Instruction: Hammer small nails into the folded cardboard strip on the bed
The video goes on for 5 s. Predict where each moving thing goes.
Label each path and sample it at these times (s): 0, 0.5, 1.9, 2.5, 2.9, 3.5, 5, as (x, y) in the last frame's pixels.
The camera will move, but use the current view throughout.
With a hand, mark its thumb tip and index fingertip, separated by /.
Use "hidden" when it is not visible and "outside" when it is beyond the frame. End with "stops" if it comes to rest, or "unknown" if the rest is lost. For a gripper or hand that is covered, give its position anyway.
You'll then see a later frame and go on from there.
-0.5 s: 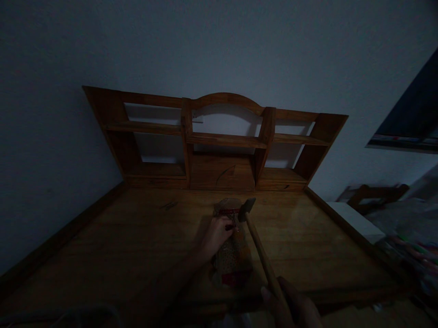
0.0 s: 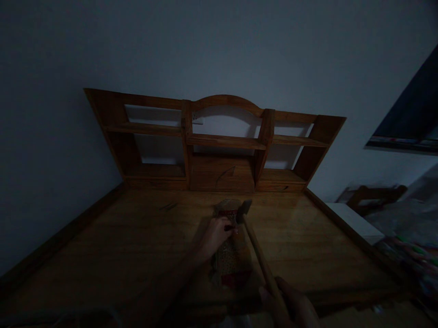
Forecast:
hammer with wooden handle: hidden (270, 246) (260, 251) (258, 253) (260, 247) (267, 244) (254, 245)
small metal nail: (234, 228) (234, 223) (234, 224) (233, 224) (232, 224) (233, 218) (232, 219)
left hand: (234, 229)/(236, 230) (234, 221)/(235, 219) (232, 223)/(236, 224) (233, 224)/(236, 225) (232, 224)/(236, 224) (233, 217)/(234, 216) (231, 220)/(235, 218)

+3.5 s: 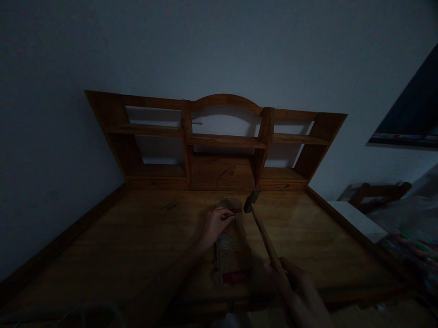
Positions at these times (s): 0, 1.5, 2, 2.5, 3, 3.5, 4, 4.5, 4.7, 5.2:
hammer with wooden handle: (267, 242) (254, 243) (254, 243) (254, 242) (268, 239) (263, 230) (253, 232) (251, 232) stops
right hand: (274, 264)/(277, 262) (257, 265)/(262, 259) (256, 262)/(259, 260) (255, 264)/(261, 259) (271, 262)/(275, 258) (265, 243)/(265, 243) (255, 242)/(255, 243) (251, 244)/(249, 248) (249, 246)/(246, 252) (248, 246)/(245, 250)

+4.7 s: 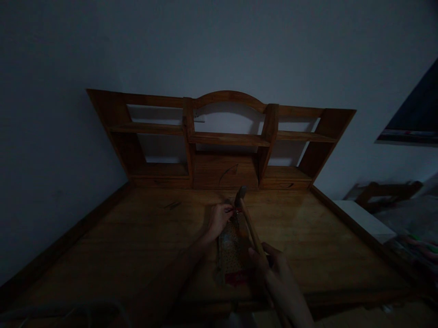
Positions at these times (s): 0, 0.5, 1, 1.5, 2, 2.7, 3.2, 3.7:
hammer with wooden handle: (253, 234) (253, 234) (252, 238) (253, 238) (264, 234) (276, 237) (279, 238) (294, 233)
left hand: (234, 211)/(237, 211) (234, 212)/(237, 211) (234, 212)/(235, 211) (234, 212)/(235, 212) (232, 204)/(232, 201) (241, 209)/(239, 205) (229, 197)/(232, 198) (233, 218)/(245, 216)
right hand: (253, 248)/(250, 253) (252, 248)/(249, 251) (252, 253)/(251, 257) (252, 254)/(251, 256) (267, 254)/(266, 251) (278, 256)/(277, 253) (282, 257)/(280, 256) (292, 252)/(291, 263)

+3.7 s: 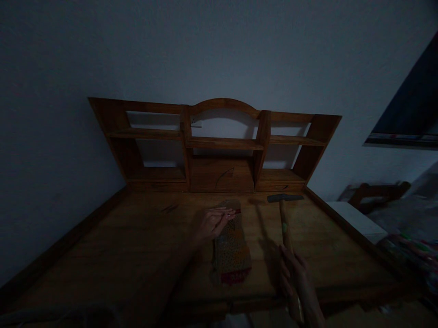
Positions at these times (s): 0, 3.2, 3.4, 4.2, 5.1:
small metal nail: hidden hidden (168, 193) (214, 205) (234, 228)
right hand: (285, 250)/(284, 262) (281, 245)/(281, 259) (282, 246)/(279, 254) (278, 244)/(277, 254) (278, 243)/(278, 254)

